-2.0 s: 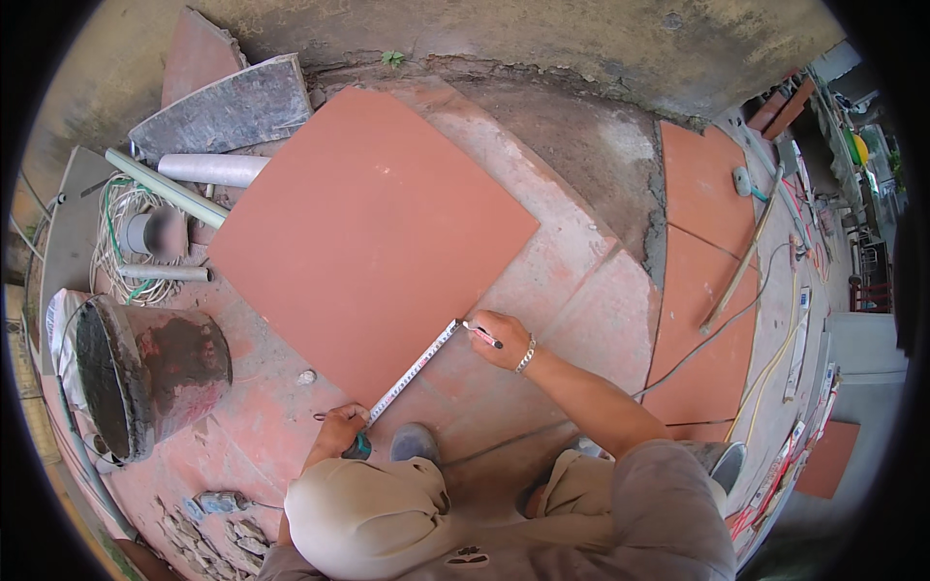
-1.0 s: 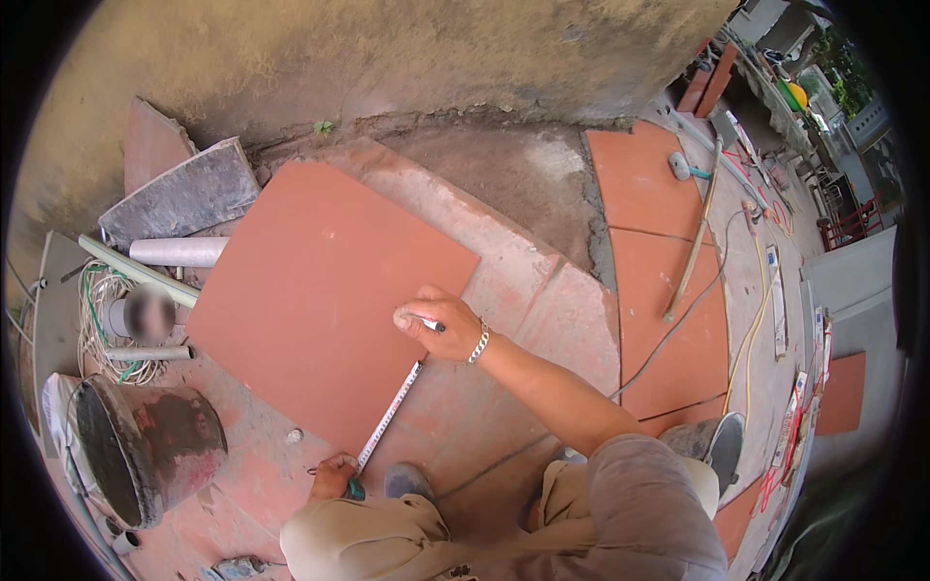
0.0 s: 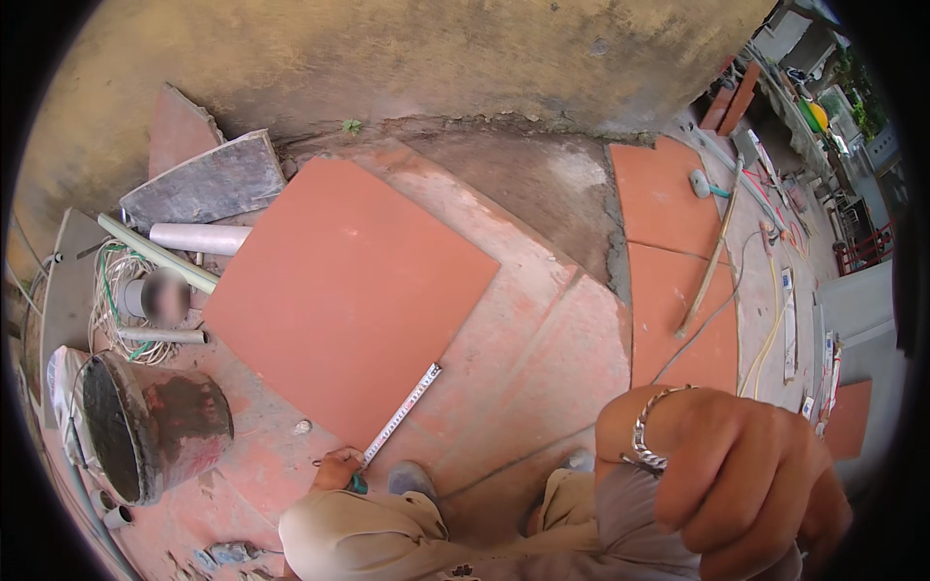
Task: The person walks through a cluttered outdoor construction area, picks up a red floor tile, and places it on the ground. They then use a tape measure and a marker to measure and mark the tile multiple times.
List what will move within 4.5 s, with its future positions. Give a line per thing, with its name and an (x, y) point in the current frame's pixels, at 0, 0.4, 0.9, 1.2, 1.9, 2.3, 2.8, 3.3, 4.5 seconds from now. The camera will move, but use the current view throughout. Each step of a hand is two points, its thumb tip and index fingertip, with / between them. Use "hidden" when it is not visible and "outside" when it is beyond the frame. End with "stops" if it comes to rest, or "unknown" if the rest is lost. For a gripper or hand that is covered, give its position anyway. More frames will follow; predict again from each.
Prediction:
teal and black tape measure: (357, 482) (359, 483) (360, 482) (361, 481) (360, 481) (358, 482) (358, 482) (357, 482) (330, 400)
black and white marker: hidden hidden hidden hidden (728, 333) (723, 337) (731, 339) (728, 340) (679, 212)
left hand: (361, 459)/(364, 462) (361, 459)/(365, 462) (361, 460)/(366, 464) (362, 459)/(366, 463) (360, 459)/(363, 461) (359, 459)/(362, 462) (360, 459)/(363, 461) (361, 458)/(364, 461) (345, 366)/(348, 373)

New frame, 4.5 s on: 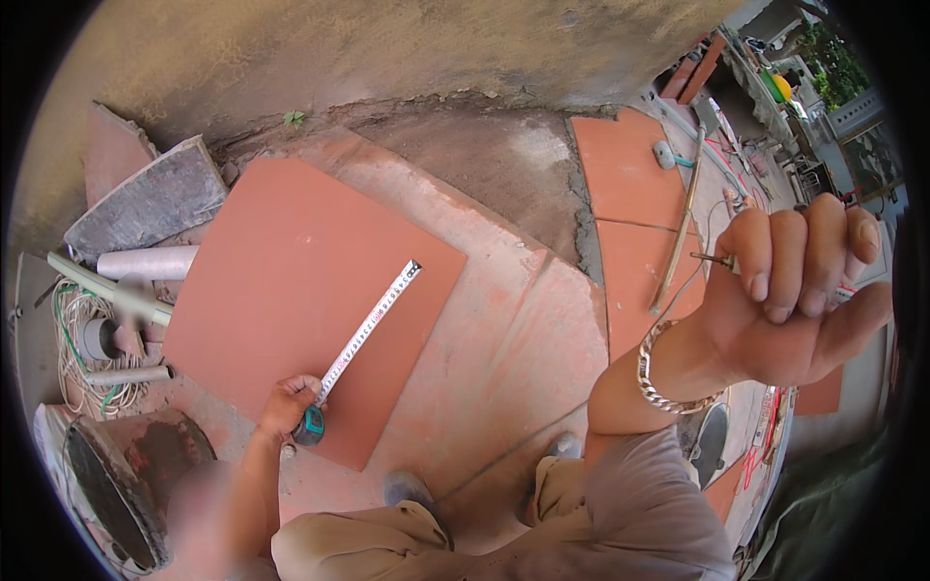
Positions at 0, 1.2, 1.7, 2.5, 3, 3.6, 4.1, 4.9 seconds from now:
teal and black tape measure: (310, 424) (299, 311) (344, 245) (479, 284) (475, 315) (474, 303) (477, 302) (481, 305)
black and white marker: (716, 260) (740, 239) (494, 266) (512, 230) (558, 169) (540, 169) stops
left hand: (318, 385)/(323, 393) (317, 264)/(320, 274) (360, 202)/(362, 214) (481, 249)/(484, 257) (476, 286)/(477, 293) (468, 276)/(467, 284) stops
right hand: (883, 309)/(866, 245) (714, 228)/(702, 234) (502, 265)/(499, 250) (496, 224)/(493, 237) (546, 164)/(544, 174) (534, 171)/(537, 181) stops

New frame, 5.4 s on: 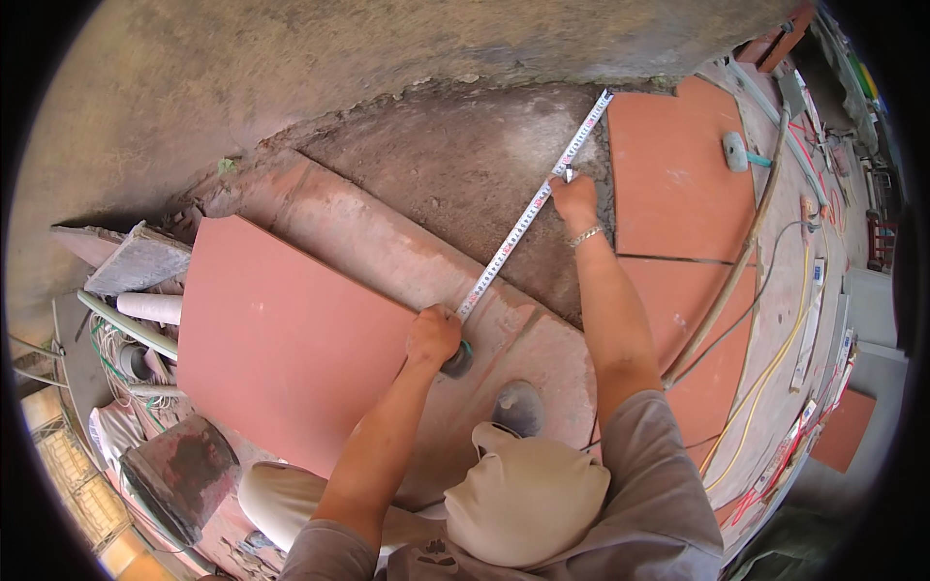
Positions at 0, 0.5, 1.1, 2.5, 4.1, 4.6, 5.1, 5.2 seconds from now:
teal and black tape measure: (458, 357) (458, 357) (457, 357) (468, 335) (262, 245) (265, 280) (321, 367) (355, 367)
black and white marker: (568, 174) (569, 176) (567, 180) (526, 256) (559, 297) (563, 287) (621, 222) (604, 221)
left hand: (454, 318)/(450, 319) (456, 317)/(450, 317) (455, 318)/(449, 320) (483, 283)/(486, 289) (294, 193)/(293, 194) (290, 227)/(287, 228) (335, 324)/(340, 329) (370, 323)/(373, 329)
right hand: (550, 177)/(557, 183) (553, 177)/(560, 185) (547, 180)/(556, 188) (500, 264)/(504, 269) (545, 306)/(546, 304) (546, 291)/(545, 292) (618, 190)/(605, 193) (598, 189)/(588, 196)

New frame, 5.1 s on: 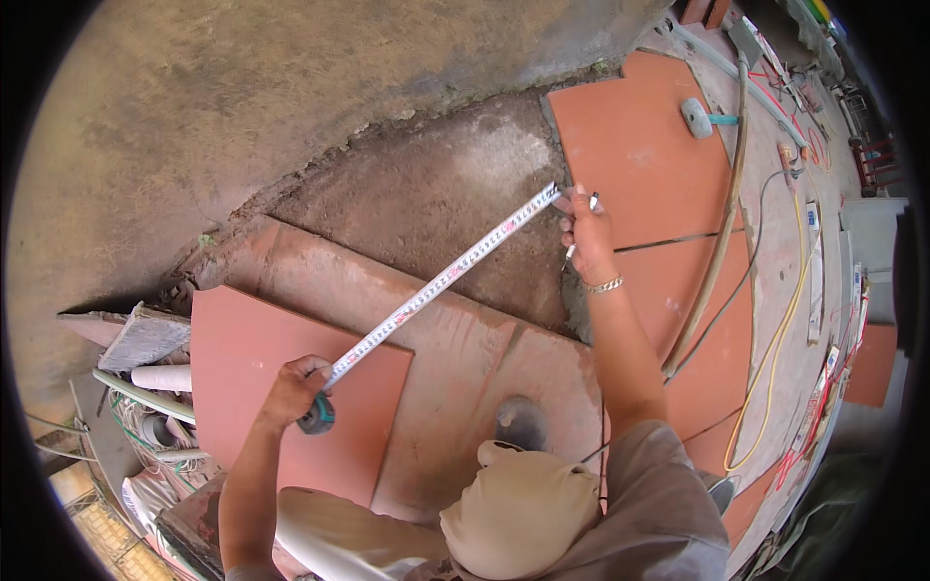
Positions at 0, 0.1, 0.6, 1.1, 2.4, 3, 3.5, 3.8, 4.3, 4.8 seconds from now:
teal and black tape measure: (317, 414) (354, 409) (464, 350) (464, 344) (236, 328) (267, 336) (275, 339) stops
black and white marker: (586, 221) (568, 224) (523, 279) (532, 286) (539, 303) (536, 302) (505, 315) (485, 324) (484, 321) (482, 310)
left hand: (327, 372)/(333, 376) (360, 366)/(364, 370) (453, 304)/(459, 307) (454, 300)/(460, 303) (252, 284)/(251, 282) (276, 286)/(275, 287) (280, 291)/(280, 292) stops
right hand: (575, 189)/(565, 195) (554, 193)/(547, 202) (502, 282)/(501, 283) (513, 291)/(511, 292) (522, 313)/(523, 312) (518, 311)/(521, 309) (511, 317)/(495, 299) (499, 317)/(472, 306) (496, 315)/(472, 304) (492, 313)/(475, 299)

